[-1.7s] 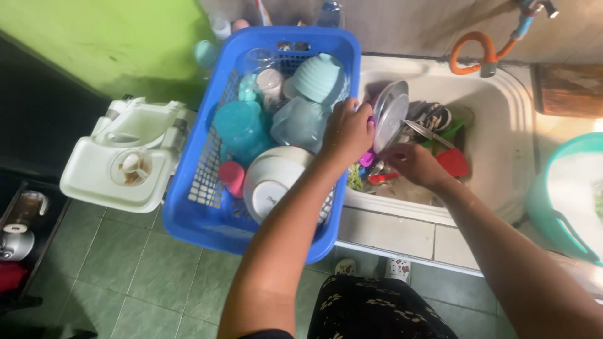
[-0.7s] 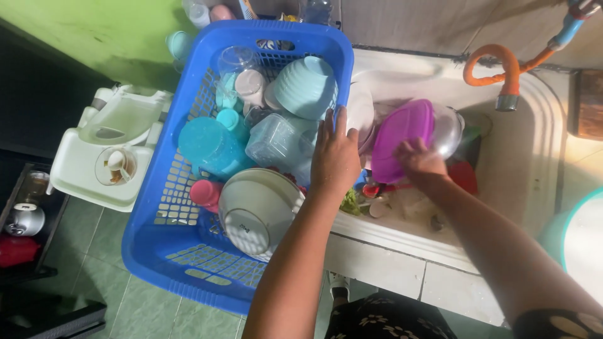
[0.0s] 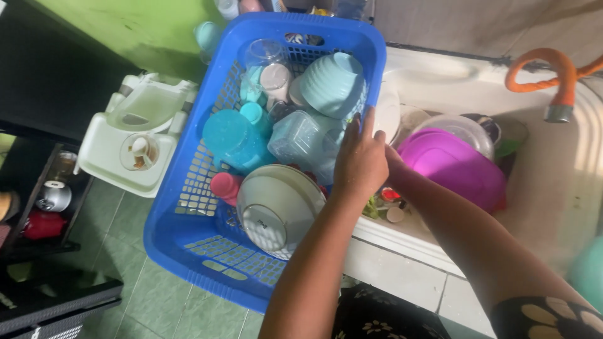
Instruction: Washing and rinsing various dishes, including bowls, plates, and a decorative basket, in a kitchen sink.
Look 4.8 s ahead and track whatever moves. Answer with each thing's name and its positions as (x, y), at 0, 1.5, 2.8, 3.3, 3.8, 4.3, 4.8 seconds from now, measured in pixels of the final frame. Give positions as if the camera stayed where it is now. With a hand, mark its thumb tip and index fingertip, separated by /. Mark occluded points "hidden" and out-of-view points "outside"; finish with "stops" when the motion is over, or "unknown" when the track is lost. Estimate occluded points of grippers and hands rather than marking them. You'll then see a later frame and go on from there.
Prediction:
white ceramic plate: (387, 115) outside outside outside outside outside outside
left hand: (379, 147)/(377, 138) (499, 188)/(491, 171) outside outside outside outside outside
right hand: (363, 165)/(360, 154) (587, 296)/(590, 278) outside outside outside outside outside

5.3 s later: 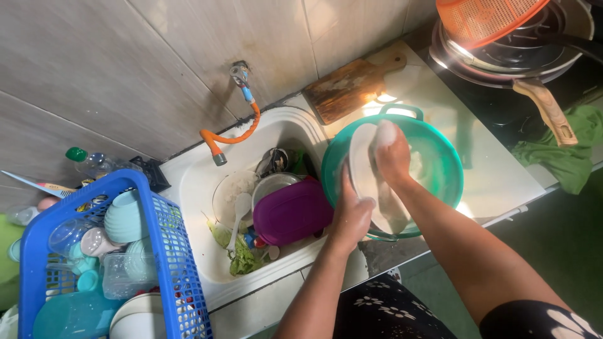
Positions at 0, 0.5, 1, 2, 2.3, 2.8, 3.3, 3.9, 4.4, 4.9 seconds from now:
white ceramic plate: (375, 179) (363, 177) (353, 169) (359, 174) (334, 153) (368, 160) (324, 153) (354, 169) (339, 156) (380, 163)
green scrubbing pad: (385, 134) (371, 142) (344, 161) (345, 152) (349, 178) (435, 143) (394, 173) (348, 149) (359, 172) (413, 109)
left hand: (368, 201)/(352, 154) (350, 191)/(346, 159) (338, 166)/(333, 151) (339, 170)/(331, 154) (326, 158)/(311, 139) (316, 155)/(320, 154) (286, 148)/(299, 149) (327, 153)/(338, 162) (304, 145)/(318, 139) (367, 171)/(366, 163)
right hand: (374, 136)/(373, 126) (371, 150)/(372, 128) (344, 178)/(339, 153) (354, 165)/(341, 142) (360, 197)/(350, 181) (417, 137)/(415, 134) (391, 187)/(387, 182) (353, 183)/(353, 158) (362, 196)/(363, 169) (405, 108)/(402, 105)

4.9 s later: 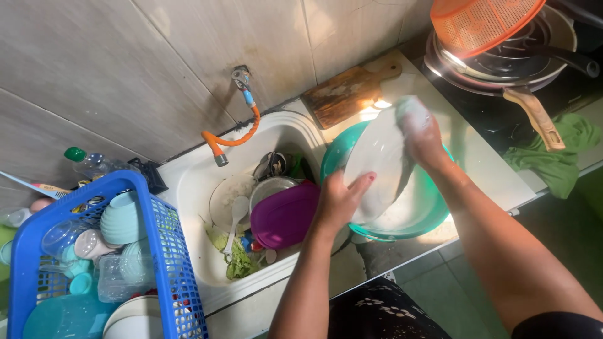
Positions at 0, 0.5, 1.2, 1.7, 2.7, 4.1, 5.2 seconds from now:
white ceramic plate: (380, 165) (333, 146) (355, 161) (356, 166) (330, 174) (372, 185) (393, 197)
green scrubbing pad: (411, 113) (390, 140) (343, 146) (400, 123) (364, 201) (369, 153) (349, 158)
left hand: (367, 172)/(366, 165) (288, 147)/(300, 137) (324, 143)/(340, 151) (300, 154)/(314, 162) (310, 170)/(303, 148) (346, 176)/(345, 157) (356, 200)/(360, 184)
right hand: (403, 112)/(399, 110) (387, 150)/(383, 131) (342, 180)/(339, 146) (396, 129)/(391, 116) (380, 201)/(373, 199) (368, 175)/(368, 151) (348, 165)/(343, 145)

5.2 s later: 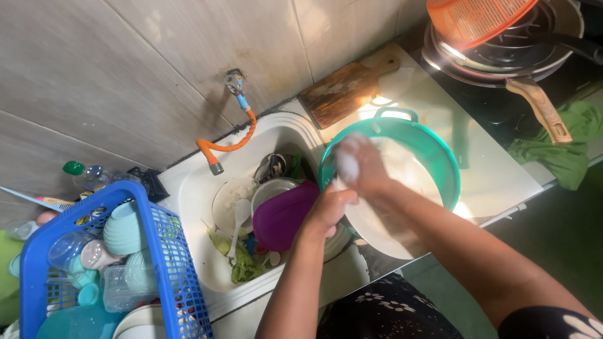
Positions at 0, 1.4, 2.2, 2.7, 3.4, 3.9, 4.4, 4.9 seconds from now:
white ceramic plate: (391, 198) (347, 166) (359, 174) (369, 190) (362, 169) (385, 191) (374, 195) (356, 168)
green scrubbing pad: (345, 160) (351, 194) (404, 153) (347, 161) (369, 156) (365, 142) (353, 145) (347, 165)
left hand: (354, 203)/(358, 185) (318, 162)/(317, 151) (351, 177)/(343, 150) (337, 169)/(332, 162) (339, 158)/(338, 141) (357, 171)/(356, 149) (350, 196)/(346, 155) (342, 166)/(328, 148)
right hand: (344, 167)/(338, 148) (367, 207)/(352, 196) (400, 180)/(399, 154) (358, 174)/(353, 162) (367, 173)/(366, 158) (354, 153)/(353, 129) (346, 155)/(341, 138) (347, 194)/(341, 166)

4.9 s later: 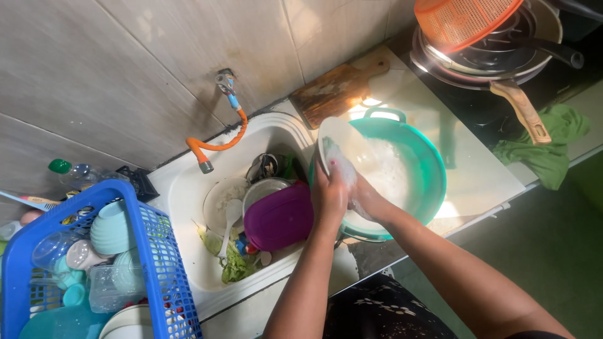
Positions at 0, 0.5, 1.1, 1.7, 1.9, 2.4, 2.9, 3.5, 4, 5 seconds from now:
white ceramic plate: (346, 165) (360, 173) (389, 203) (373, 168) (367, 133) (282, 178) (249, 202) (252, 202) (247, 206) (246, 210)
green scrubbing pad: (337, 162) (357, 145) (359, 148) (387, 141) (377, 164) (357, 187) (354, 196) stops
left hand: (333, 163)/(318, 145) (330, 159)/(335, 150) (356, 185)/(354, 154) (362, 184)/(348, 153) (372, 176)/(359, 151) (271, 204)/(243, 201) (222, 228)/(228, 229) (212, 220)/(227, 223) (209, 228)/(228, 228) (269, 206)/(268, 187)
right hand: (337, 190)/(332, 163) (356, 177)/(354, 157) (356, 146)/(353, 139) (381, 131)/(380, 141) (367, 158)/(363, 161) (353, 187)/(358, 178) (228, 116)/(227, 112) (239, 105)/(239, 103) (211, 193)/(227, 204) (274, 195)/(278, 193)

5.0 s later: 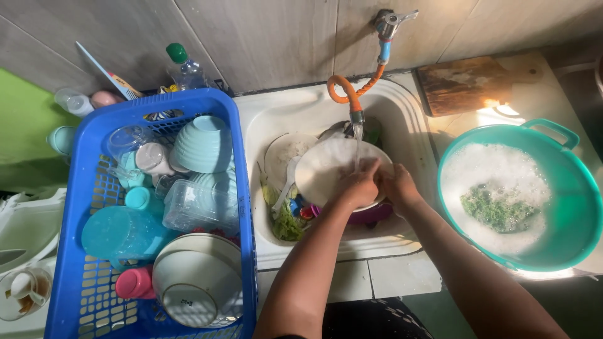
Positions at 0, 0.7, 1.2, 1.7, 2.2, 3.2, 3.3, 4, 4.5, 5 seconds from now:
white ceramic plate: (341, 174) (343, 161) (343, 153) (355, 174) (325, 162) (360, 149) (363, 148) (360, 168) (363, 157) (361, 161)
left hand: (374, 179)/(373, 159) (313, 157)/(310, 155) (335, 133)/(317, 138) (313, 147)/(317, 152) (308, 186)/(312, 186) (350, 140)/(330, 125) (333, 150)/(323, 143) (366, 165)/(349, 147) (374, 138)/(362, 116) (324, 144)/(300, 138)
right hand: (381, 169)/(381, 168) (367, 154)/(378, 139) (344, 162)/(338, 155) (371, 157)/(367, 156) (323, 129)/(335, 141) (363, 164)/(362, 155) (359, 174)/(357, 168) (396, 173)/(406, 156) (400, 170)/(412, 153) (400, 167)/(409, 153)

